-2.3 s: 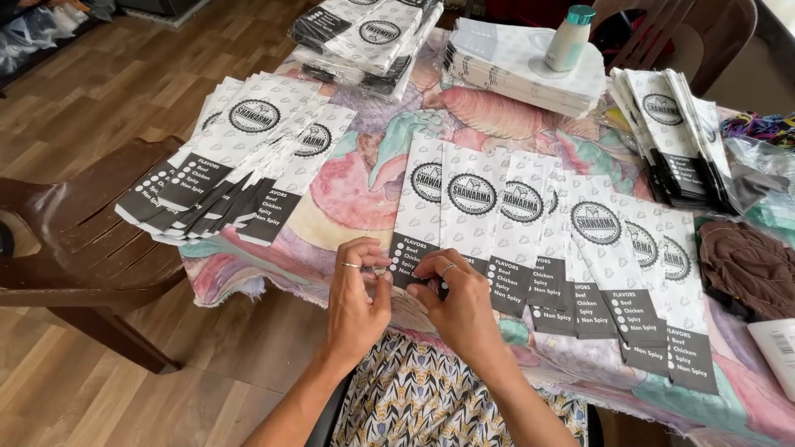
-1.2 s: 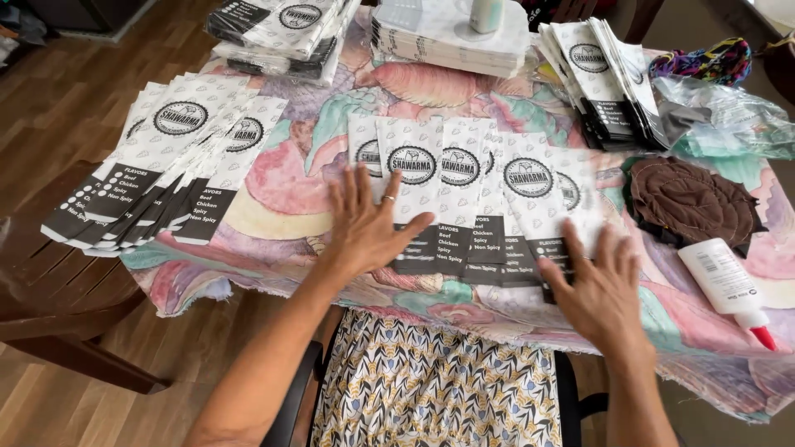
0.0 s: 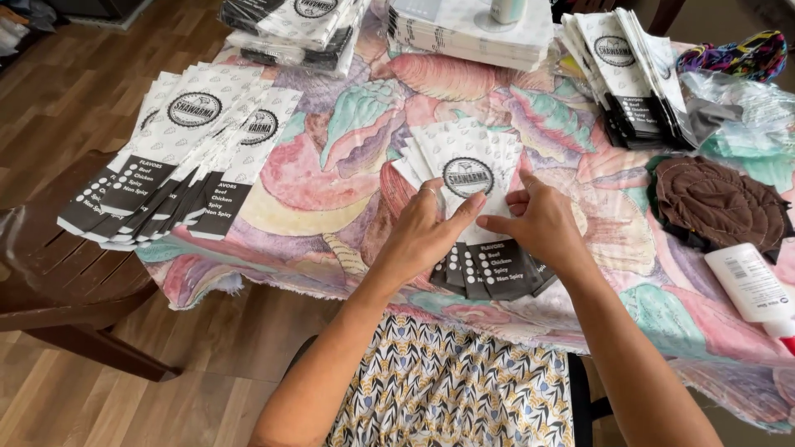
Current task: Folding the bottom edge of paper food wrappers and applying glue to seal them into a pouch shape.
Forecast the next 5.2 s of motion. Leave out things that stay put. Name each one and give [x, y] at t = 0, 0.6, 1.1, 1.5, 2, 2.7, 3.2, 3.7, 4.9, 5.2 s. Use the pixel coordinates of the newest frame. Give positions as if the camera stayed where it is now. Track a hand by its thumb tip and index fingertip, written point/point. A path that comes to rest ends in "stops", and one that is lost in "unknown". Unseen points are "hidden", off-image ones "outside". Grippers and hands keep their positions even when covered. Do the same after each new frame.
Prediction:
bunch of shawarma paper wrappers: [475, 209] [475, 199] [485, 159] [436, 181] [432, 190] [469, 216] [470, 218] [481, 221] [497, 229] [495, 230]
left hand: [477, 188]/[437, 185] [480, 206]/[439, 193] [458, 196]/[410, 183] [448, 196]/[433, 191] [467, 207]/[440, 180] [399, 214]/[377, 162] [416, 214]/[394, 172] [423, 219]/[396, 168] [437, 231]/[420, 186] [439, 230]/[419, 179]
right hand: [479, 224]/[522, 178] [470, 226]/[500, 159] [499, 196]/[530, 64] [507, 174]/[497, 170] [487, 253]/[534, 182] [580, 222]/[608, 202] [579, 234]/[570, 220] [592, 233]/[596, 224] [616, 245]/[623, 240] [595, 254]/[608, 236]

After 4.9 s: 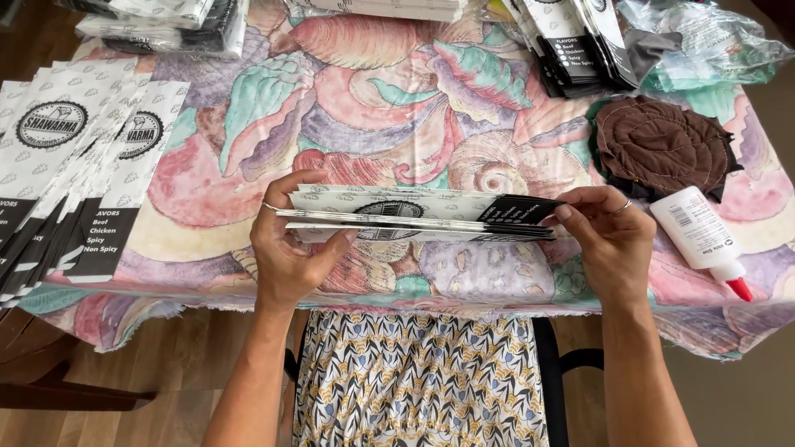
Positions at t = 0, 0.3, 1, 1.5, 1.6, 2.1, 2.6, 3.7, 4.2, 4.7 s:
bunch of shawarma paper wrappers: [422, 215] [422, 216] [420, 218] [411, 222] [413, 222] [412, 223] [414, 226] [412, 225] [413, 232] [420, 235]
right hand: [558, 210]/[564, 203] [539, 221]/[550, 200] [532, 227]/[551, 209] [541, 226]/[548, 206] [542, 228]/[540, 200] [545, 235]/[539, 218] [560, 254]/[559, 245] [541, 261]/[561, 235] [527, 255]/[535, 231] [535, 256]/[531, 227]

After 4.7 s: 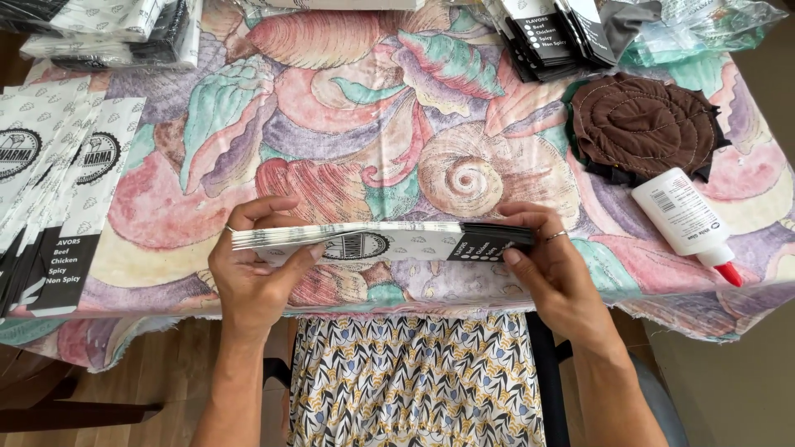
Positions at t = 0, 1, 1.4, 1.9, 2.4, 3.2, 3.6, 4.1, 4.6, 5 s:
bunch of shawarma paper wrappers: [383, 241] hidden outside outside [371, 395] [356, 236] hidden hidden hidden hidden
white and black shawarma wrapper: hidden outside outside outside outside outside outside [9, 191] [268, 159] [239, 167]
white and black shawarma wrapper: hidden hidden hidden hidden hidden hidden hidden hidden [279, 183] [256, 186]
white and black shawarma wrapper: hidden hidden hidden hidden hidden hidden hidden hidden [103, 200] [140, 194]
left hand: [323, 246]/[288, 201] [342, 444]/outside [422, 438]/[397, 426] [426, 387]/[400, 389] [430, 345]/[419, 335] [326, 254]/[299, 211] [213, 193]/[138, 135] [98, 207]/[57, 175] [308, 163]/[281, 113] [174, 222]/[171, 171]
right hand: [506, 253]/[500, 223] [552, 382]/[572, 363] [482, 420]/[471, 390] [482, 375]/[466, 321] [481, 353]/[476, 330] [495, 241]/[485, 217] unknown

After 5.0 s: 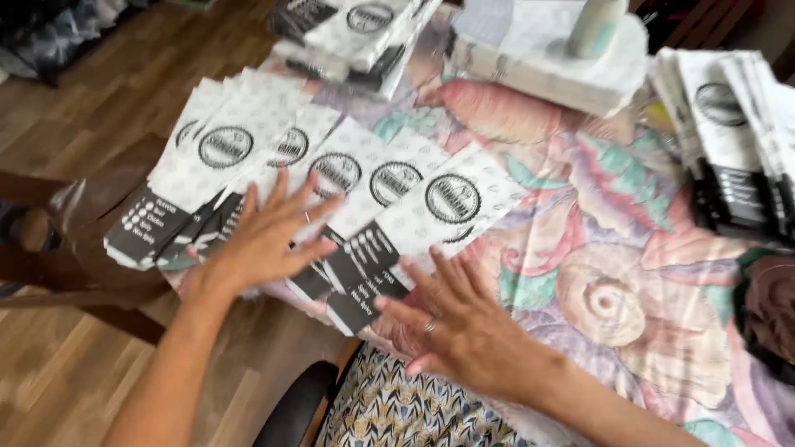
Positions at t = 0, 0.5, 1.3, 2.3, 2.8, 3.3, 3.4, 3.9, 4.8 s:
white and black shawarma wrapper: [425, 230] [490, 249] [593, 284] [593, 297] [593, 293] [593, 294] [594, 294] [594, 292] [682, 329]
white and black shawarma wrapper: [429, 248] [451, 278] [478, 253] [478, 253] [478, 253] [478, 253] [478, 253] [478, 253] [571, 286]
white and black shawarma wrapper: [366, 214] [427, 222] stops
white and black shawarma wrapper: [317, 205] [345, 222] stops
left hand: [337, 242]/[346, 193] [434, 264]/[406, 202] [544, 340]/[538, 339] [569, 413]/[569, 399] [571, 401]/[564, 393] [546, 386]/[564, 387] [547, 386]/[566, 381] [557, 394]/[569, 376] [567, 377]/[593, 319]
right hand: [402, 371]/[379, 295] [516, 363]/[501, 307] [626, 413]/[621, 383] [584, 424]/[583, 415] [586, 419]/[586, 419] [591, 419]/[590, 415] [594, 418]/[590, 411] [582, 401]/[577, 383] [663, 444]/[666, 418]

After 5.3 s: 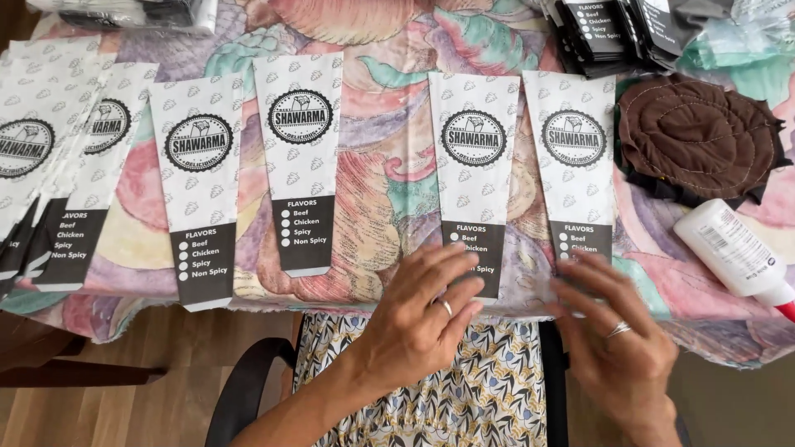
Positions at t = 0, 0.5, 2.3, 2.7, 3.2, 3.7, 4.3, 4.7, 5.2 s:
white and black shawarma wrapper: [473, 180] [471, 180] [523, 184] stops
white and black shawarma wrapper: [302, 159] [302, 159] [302, 159] [302, 159] [302, 159] [305, 162] [461, 174] stops
left hand: [486, 306]/[482, 280] [469, 308]/[467, 292] [517, 295]/[543, 259] [513, 294]/[535, 259] [510, 293]/[530, 259] [325, 245]/[340, 183] [466, 278]/[492, 220] [458, 309]/[458, 286] [463, 291]/[453, 285]
right hand: [547, 308]/[548, 287] [486, 310]/[489, 301] [599, 292]/[592, 278] [599, 298]/[597, 273] [599, 296]/[599, 273] [574, 294]/[578, 269] [524, 308]/[523, 278] [473, 316]/[471, 291] [479, 297]/[485, 298]

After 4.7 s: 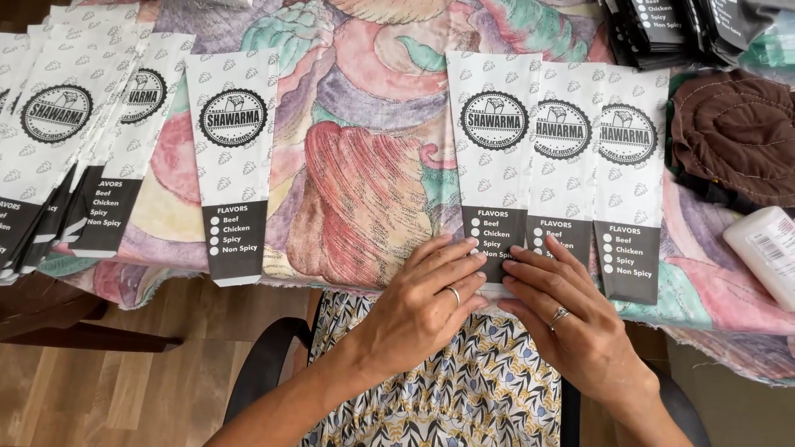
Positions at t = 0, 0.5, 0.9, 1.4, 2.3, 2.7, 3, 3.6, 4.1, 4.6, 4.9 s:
white and black shawarma wrapper: [234, 163] [234, 163] [234, 163] [287, 159] [436, 160] [438, 159] [434, 161] stops
white and black shawarma wrapper: [35, 155] [35, 155] [35, 155] [35, 155] [35, 155] [35, 155] [35, 155] [35, 155] [84, 166] [352, 162] [377, 159]
left hand: [482, 300]/[486, 277] [491, 282]/[481, 275] [471, 277]/[484, 270] [299, 247]/[303, 178] [428, 293]/[428, 269] [432, 295]/[430, 268] [425, 292]/[424, 273] [417, 272]/[428, 259] [158, 181]/[86, 160] [321, 216]/[346, 170] [374, 231]/[366, 174]
right hand: [501, 309]/[502, 284] [509, 290]/[516, 292] [512, 284]/[509, 282] [514, 293]/[486, 271] [493, 291]/[472, 272] [447, 306]/[446, 280] [438, 299]/[438, 285] [441, 279]/[442, 272] [450, 281]/[426, 261] [451, 286]/[423, 260] [450, 287]/[419, 255]

